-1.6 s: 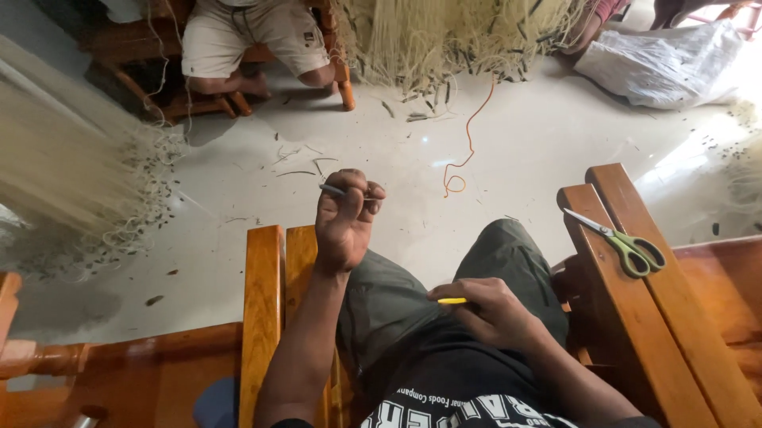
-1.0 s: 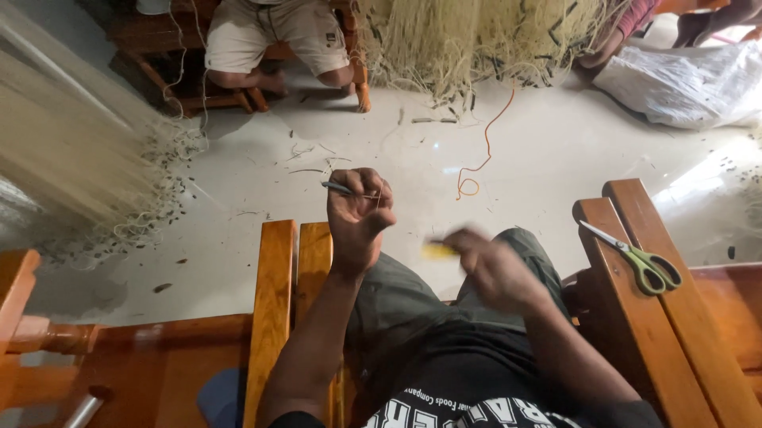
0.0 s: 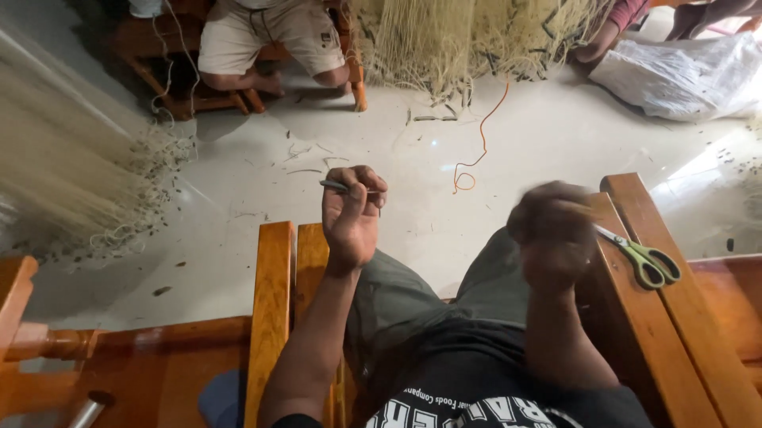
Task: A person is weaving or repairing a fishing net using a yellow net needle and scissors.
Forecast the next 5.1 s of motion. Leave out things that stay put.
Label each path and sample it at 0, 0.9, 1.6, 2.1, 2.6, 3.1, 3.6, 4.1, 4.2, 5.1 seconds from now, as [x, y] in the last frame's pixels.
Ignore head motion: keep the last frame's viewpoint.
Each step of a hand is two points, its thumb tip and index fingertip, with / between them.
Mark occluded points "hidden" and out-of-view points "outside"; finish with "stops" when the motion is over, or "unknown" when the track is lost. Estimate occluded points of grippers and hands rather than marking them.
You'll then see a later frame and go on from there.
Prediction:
yellow net needle: [417, 239] [423, 326] [471, 329] [443, 361] [442, 162] [456, 143] [560, 178] [745, 172] [755, 176] [630, 92]
net line with grey sinker: [335, 184] [335, 197] [313, 192] [328, 209] [316, 171] [375, 176] [430, 169] [402, 185] [392, 191] [374, 196]
left hand: [360, 185]/[351, 186] [365, 204]/[359, 202] [364, 195]/[336, 199] [386, 210]/[352, 205] [345, 159]/[334, 173] [405, 158]/[396, 177] [466, 155]/[453, 172] [430, 177]/[425, 187] [420, 182]/[415, 190] [405, 188]/[398, 196]
right hand: [510, 209]/[497, 218] [413, 315]/[394, 305] [440, 324]/[427, 325] [425, 352]/[404, 330] [450, 160]/[446, 144] [458, 135]/[459, 132] [533, 158]/[530, 134] outside/[733, 160] outside [581, 93]/[580, 99]

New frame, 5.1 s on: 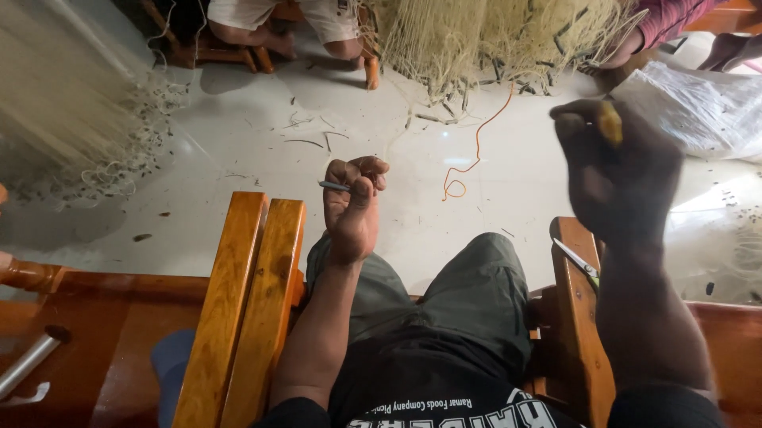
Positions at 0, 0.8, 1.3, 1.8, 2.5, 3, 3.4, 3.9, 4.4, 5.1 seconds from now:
yellow net needle: [610, 124] [441, 372] [542, 282] [496, 145] [430, 193] [476, 222] [428, 288] [458, 137] [412, 176] [409, 178]
net line with grey sinker: [333, 185] [344, 182] [322, 176] [337, 192] [376, 172] [334, 167] [331, 171] [336, 170] [349, 171] [351, 172]
left hand: [366, 182]/[359, 189] [399, 176]/[361, 193] [360, 173]/[344, 176] [378, 193]/[363, 190] [401, 183]/[408, 181] [371, 176]/[363, 172] [399, 184]/[369, 175] [372, 176]/[368, 189] [372, 177]/[378, 184] [374, 178]/[377, 184]
right hand: [560, 115]/[560, 121] [436, 348]/[412, 339] [522, 283]/[510, 226] [442, 169]/[453, 148] [417, 196]/[412, 204] [466, 240]/[459, 218] [427, 303]/[402, 273] [428, 153]/[449, 138] [416, 169]/[424, 159] [418, 167]/[433, 163]

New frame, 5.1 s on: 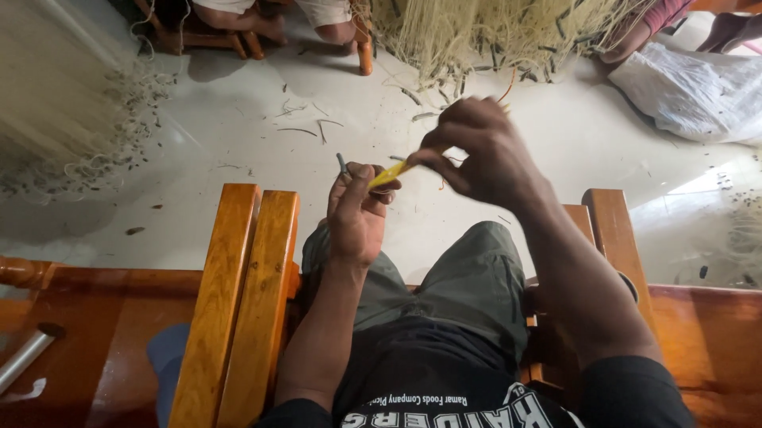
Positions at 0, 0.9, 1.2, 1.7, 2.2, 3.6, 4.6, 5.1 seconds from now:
yellow net needle: [402, 169] [405, 174] [434, 178] [484, 185] [430, 76] [431, 165] [500, 207] [422, 275]
net line with grey sinker: [342, 164] [358, 168] [347, 167] [345, 172] [343, 178] [344, 159] [338, 149] [343, 154]
left hand: [366, 170]/[369, 176] [379, 181]/[382, 183] [373, 178]/[378, 177] [373, 186]/[375, 192] [375, 192]/[375, 200] [368, 167]/[373, 192] [371, 163]/[380, 175] [399, 167]/[377, 184]
right hand: [411, 158]/[427, 153] [437, 176]/[415, 159] [536, 164]/[545, 137] [463, 209]/[450, 211] [401, 119]/[377, 112] [445, 162]/[450, 149] [489, 233]/[492, 215] [414, 288]/[423, 307]

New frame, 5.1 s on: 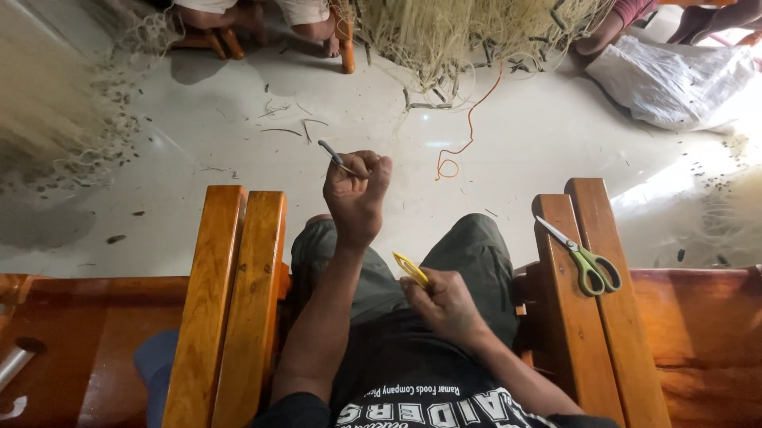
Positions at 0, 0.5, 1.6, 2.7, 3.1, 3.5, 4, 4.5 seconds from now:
yellow net needle: [413, 271] [434, 220] hidden [443, 188] [428, 167] [431, 202] [465, 226] [476, 300]
net line with grey sinker: [330, 152] [332, 152] [351, 143] [338, 151] [350, 159] [392, 148] [362, 142] [360, 146]
left hand: [386, 164]/[365, 182] [367, 158]/[374, 170] [387, 158]/[392, 166] [367, 157]/[376, 174] [376, 169]/[391, 184] [419, 163]/[427, 168] [398, 156]/[401, 165] [411, 157]/[392, 169]
right hand: [406, 284]/[416, 302] [450, 224]/[450, 211] [549, 214]/[550, 214] [455, 181]/[465, 165] [439, 156]/[461, 145] [423, 201]/[424, 198] [452, 239]/[448, 228] [443, 286]/[432, 284]

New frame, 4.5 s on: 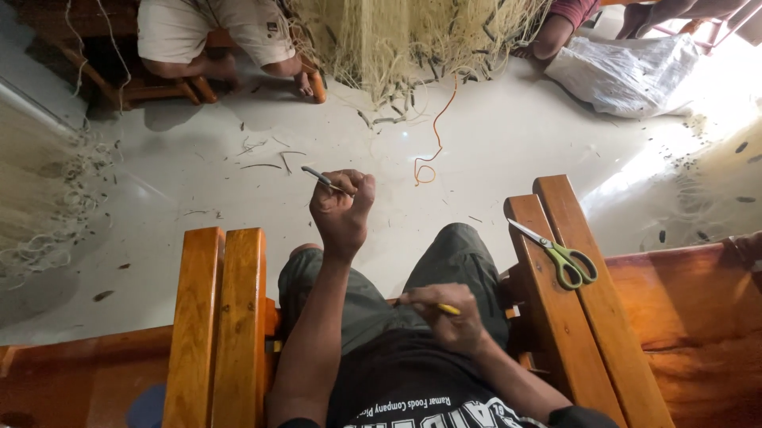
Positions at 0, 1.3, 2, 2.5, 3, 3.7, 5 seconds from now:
yellow net needle: [448, 309] [354, 224] [379, 206] [399, 199] [416, 209] [418, 212] [417, 201]
green-handled scissors: [556, 252] [553, 249] [547, 224] [479, 159] [484, 175] [478, 184] [484, 173]
net line with grey sinker: [317, 176] [320, 188] [353, 164] [378, 155] [393, 168] [401, 170] [408, 165]
left hand: [368, 180]/[350, 194] [353, 201]/[362, 204] [379, 181]/[389, 185] [400, 172]/[411, 182] [420, 186]/[430, 200] [425, 189]/[433, 201] [434, 182]/[441, 192]
right hand: [414, 300]/[404, 300] [554, 262]/[557, 241] [546, 252]/[546, 236] [470, 176]/[469, 144] [466, 184]/[467, 157] [459, 191]/[460, 165] [476, 180]/[474, 154]

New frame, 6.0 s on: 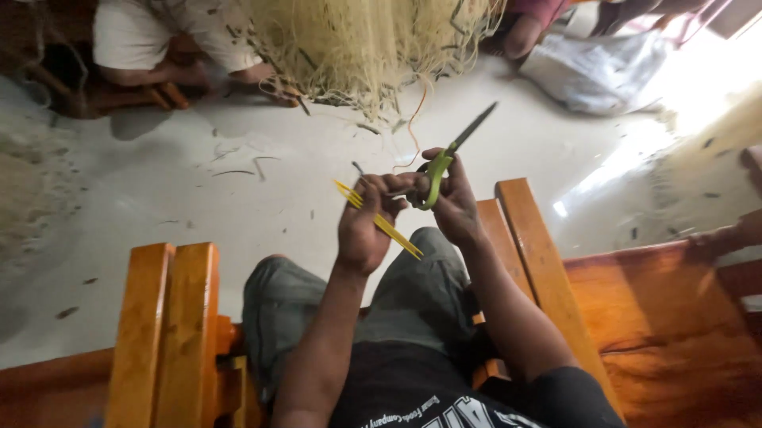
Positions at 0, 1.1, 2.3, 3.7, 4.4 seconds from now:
yellow net needle: [379, 220] [370, 231] [345, 245] [336, 250] [335, 253]
green-handled scissors: [449, 155] [544, 178] [546, 175] [422, 200] [414, 206]
net line with grey sinker: [361, 171] [402, 206] [398, 224] [361, 222] [362, 227]
left hand: [371, 182]/[382, 190] [350, 195]/[365, 183] [317, 214]/[334, 220] [313, 224]/[331, 226] [323, 230]/[337, 233]
right hand: [418, 183]/[428, 153] [488, 178]/[517, 154] [487, 185]/[512, 157] [443, 209]/[423, 179] [437, 216]/[410, 183]

